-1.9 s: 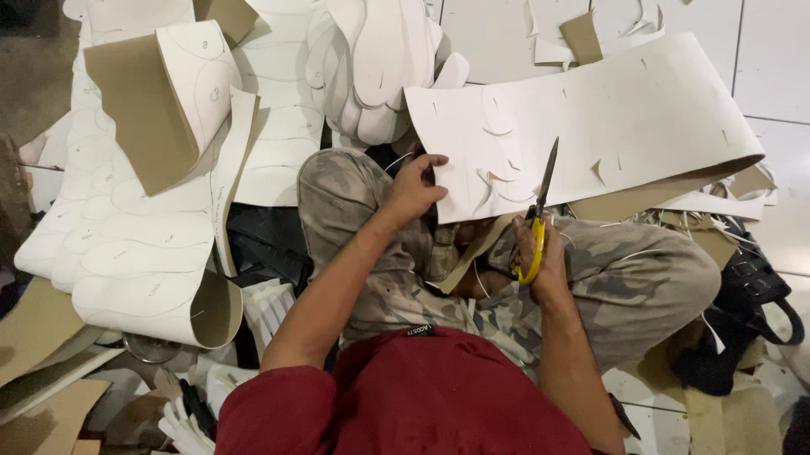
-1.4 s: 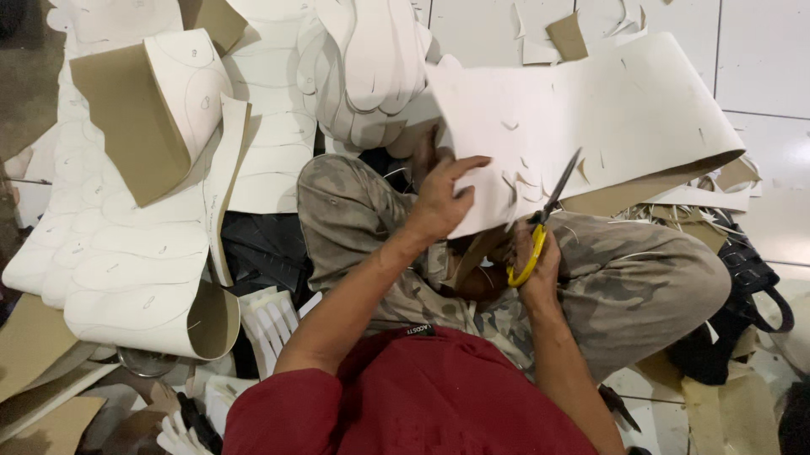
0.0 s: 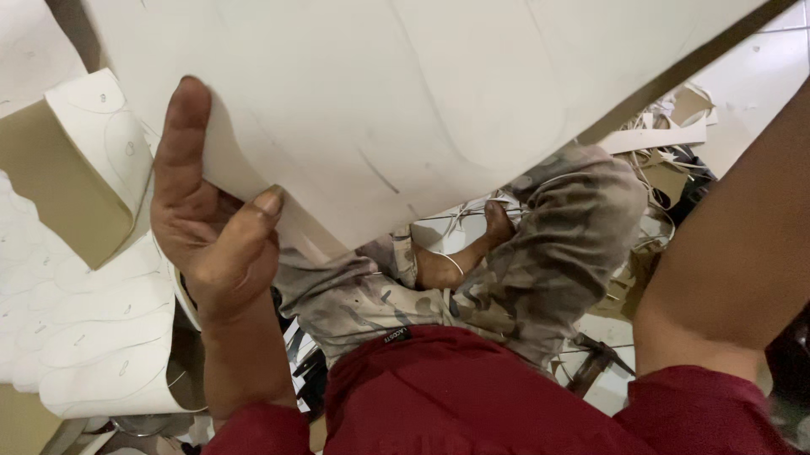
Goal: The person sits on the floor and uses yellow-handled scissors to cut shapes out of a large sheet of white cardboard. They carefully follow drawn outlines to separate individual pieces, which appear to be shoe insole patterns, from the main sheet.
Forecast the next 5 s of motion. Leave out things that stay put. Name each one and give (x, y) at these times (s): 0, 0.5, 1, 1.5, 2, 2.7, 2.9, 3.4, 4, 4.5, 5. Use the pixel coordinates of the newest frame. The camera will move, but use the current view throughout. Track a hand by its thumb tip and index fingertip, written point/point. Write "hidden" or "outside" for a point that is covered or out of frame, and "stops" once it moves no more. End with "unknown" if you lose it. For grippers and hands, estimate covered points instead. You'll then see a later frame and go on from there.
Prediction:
yellow-handled scissors: hidden (658, 73) (689, 103) (623, 97) (618, 96) (624, 115) (618, 124) (538, 205) (460, 261) (460, 243) (460, 230)
large white cardboard sheet: (418, 88) (467, 116) (540, 94) (535, 88) (535, 88) (535, 88) (534, 92) (519, 83) (494, 69) (494, 84) (495, 88)
left hand: (272, 201)/(184, 103) (344, 179)/(319, 129) (437, 203)/(452, 198) (384, 164)/(387, 144) (365, 134)/(360, 106) (418, 176)/(410, 189) (454, 198)/(436, 204) (438, 175)/(444, 128) (413, 141)/(394, 79) (421, 149)/(399, 89) (426, 165)/(406, 104)
right hand: (698, 24)/(722, 50) (608, 84)/(631, 92) (680, 103)/(682, 94) (620, 103)/(617, 111) (593, 109)/(605, 109) (594, 110)/(609, 122) (585, 122)/(597, 126) (519, 225)/(517, 228) (458, 274)/(448, 266) (457, 253)/(448, 265) (456, 242)/(446, 251)

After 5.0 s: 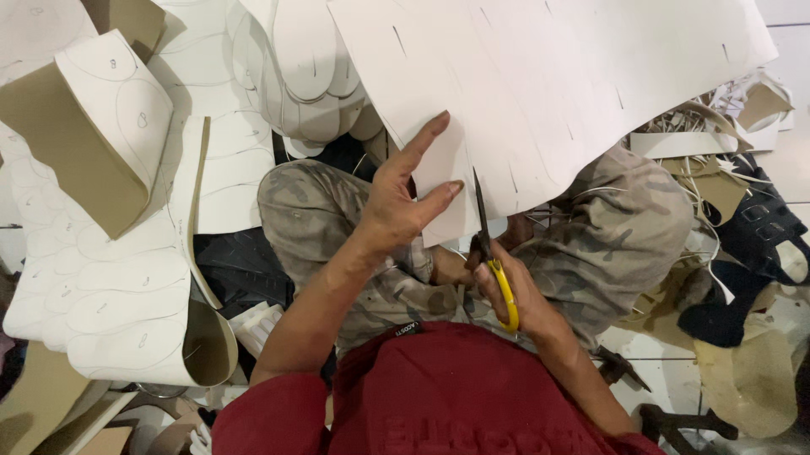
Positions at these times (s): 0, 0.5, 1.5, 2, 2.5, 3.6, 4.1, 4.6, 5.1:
yellow-handled scissors: (487, 248) (485, 248) (480, 251) (482, 232) (487, 244) (475, 252) (467, 226) (473, 224) (468, 209)
left hand: (458, 185)/(442, 116) (451, 181)/(437, 119) (422, 177)/(414, 118) (435, 191)/(422, 123) (408, 159)/(376, 96) (393, 155)/(375, 94) (408, 172)/(382, 107) (399, 174)/(372, 99) (404, 193)/(386, 117)
right hand: (482, 261)/(470, 267) (481, 258)/(481, 275) (476, 270)/(467, 285) (475, 288)/(462, 256) (493, 306)/(460, 255) (479, 265)/(474, 298) (474, 238)/(458, 262) (475, 232)/(471, 265) (463, 221)/(464, 251)

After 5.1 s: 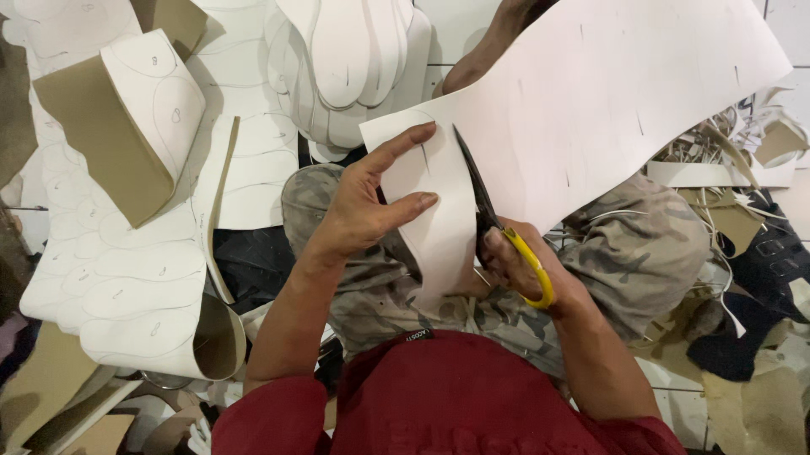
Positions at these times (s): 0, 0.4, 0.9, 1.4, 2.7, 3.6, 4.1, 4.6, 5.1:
yellow-handled scissors: (494, 221) (478, 205) (515, 219) (485, 265) (497, 250) (499, 231) (510, 232) stops
large white cardboard sheet: (589, 104) (613, 104) stops
white cardboard insole piece: hidden (424, 210) (450, 200) (397, 150) (437, 161) (446, 183) (464, 198) stops
left hand: (438, 200)/(427, 127) (432, 213)/(428, 143) (461, 235)/(455, 183) (429, 181)/(395, 111) (439, 184)/(441, 139) (451, 190)/(448, 142) (466, 204)/(462, 152) stops
right hand: (488, 232)/(486, 261) (471, 216)/(468, 237) (470, 229)/(458, 246) (482, 274)/(463, 276) (480, 274)/(479, 276) (496, 245)/(477, 255) (504, 247)/(483, 212) (501, 246)/(478, 240) (507, 250)/(497, 260)

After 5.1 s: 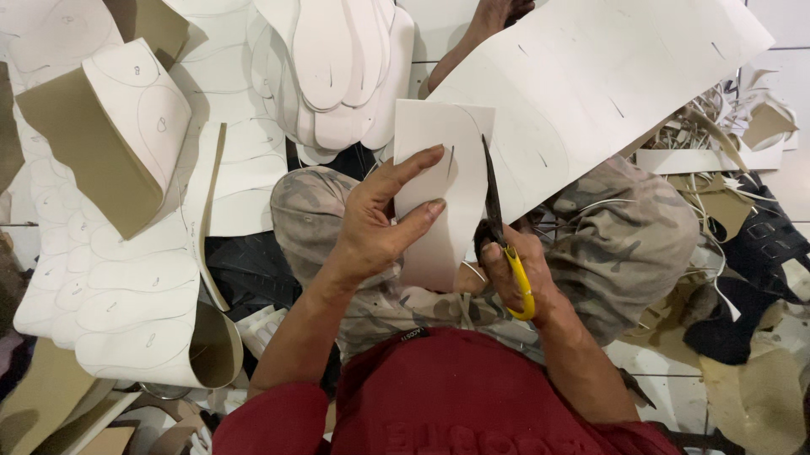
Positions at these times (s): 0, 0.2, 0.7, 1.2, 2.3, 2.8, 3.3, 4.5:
yellow-handled scissors: (500, 234) (494, 240) (501, 229) (504, 229) (533, 221) (529, 214) (502, 233) (508, 231)
white cardboard insole piece: (443, 196) (440, 190) (450, 215) (447, 220) (381, 161) (460, 193) (438, 149) (419, 144)
left hand: (444, 205)/(438, 152) (442, 197)/(433, 142) (453, 216)/(456, 168) (453, 220)/(466, 174) (356, 139)/(306, 88) (484, 230)/(477, 186) (490, 180)/(473, 146) (493, 183)/(476, 152)
right hand: (495, 246)/(486, 257) (490, 253)/(476, 260) (499, 244)/(478, 246) (502, 238)/(484, 241) (521, 233)/(521, 246) (500, 218)/(496, 227) (509, 243)/(488, 225) (496, 240)/(479, 233)

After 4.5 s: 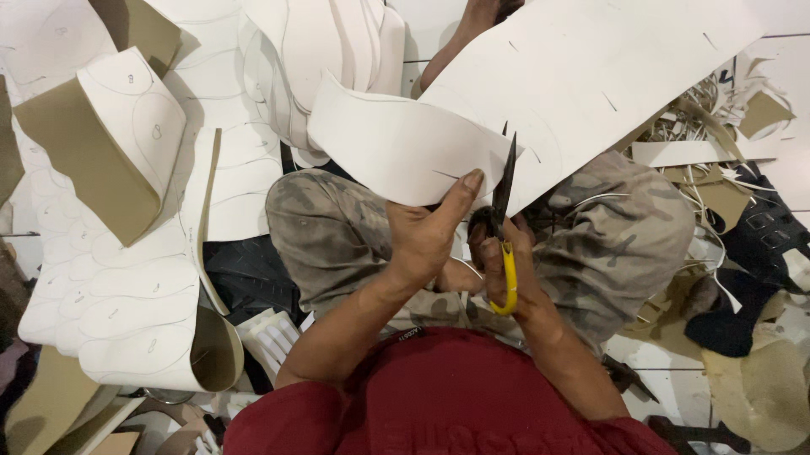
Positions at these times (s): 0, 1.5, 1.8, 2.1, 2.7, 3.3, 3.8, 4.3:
yellow-handled scissors: (500, 227) (500, 232) (497, 233) (486, 238) (490, 241) (490, 241) (504, 253) (520, 298)
white cardboard insole piece: (405, 144) (396, 118) (389, 111) (412, 143) (422, 143) (430, 173) (440, 183) (448, 201)
left hand: (480, 181)/(463, 150) (437, 187)/(409, 131) (424, 181)/(406, 132) (423, 182)/(402, 126) (433, 193)/(423, 139) (432, 187)/(422, 113) (444, 198)/(431, 126) (431, 176)/(425, 114)
right hand: (488, 237)/(471, 230) (496, 243)/(478, 242) (494, 243)/(485, 251) (470, 246)/(460, 234) (470, 249)/(465, 246) (480, 262)/(460, 235) (480, 261)/(461, 246) (480, 255)/(466, 238)

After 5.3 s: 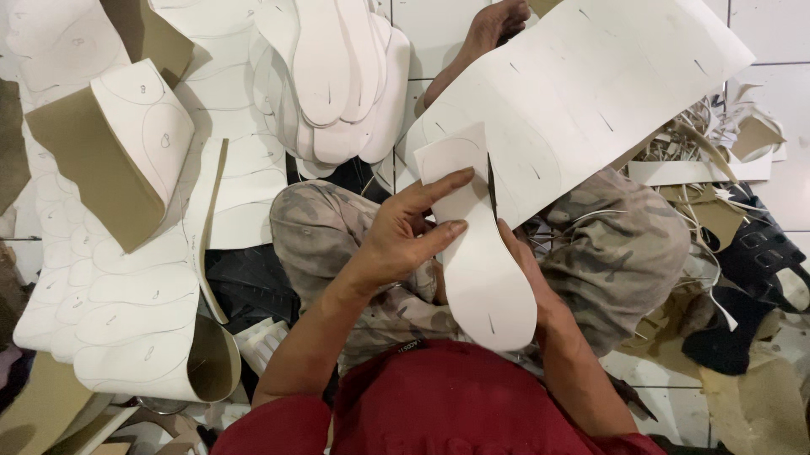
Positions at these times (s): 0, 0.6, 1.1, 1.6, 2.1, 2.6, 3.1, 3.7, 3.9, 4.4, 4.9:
yellow-handled scissors: (494, 212) (488, 244) (497, 239) (500, 234) (503, 239) (505, 244) (507, 252) (510, 258) (500, 255) (506, 238) (500, 237)
white cardboard insole piece: (472, 238) (463, 237) (461, 243) (456, 240) (440, 245) (420, 248) (406, 248) (395, 255) (397, 263) (391, 177) (436, 161)
left hand: (465, 228)/(467, 170) (448, 205)/(443, 159) (460, 219)/(459, 175) (462, 227)/(468, 183) (447, 229)/(458, 192) (430, 232)/(451, 195) (413, 235)/(442, 200) (402, 243)/(438, 215) (407, 250)/(450, 228) (359, 161)/(328, 124) (445, 199)/(438, 162)
right hand: (483, 267)/(478, 247) (466, 277)/(466, 249) (484, 244)/(472, 223) (485, 249)/(481, 235) (499, 249)/(490, 258) (503, 260)/(505, 267) (501, 266)/(513, 272) (506, 277)/(518, 281) (498, 280)/(511, 276) (501, 249)/(498, 271) (493, 248)/(481, 273)

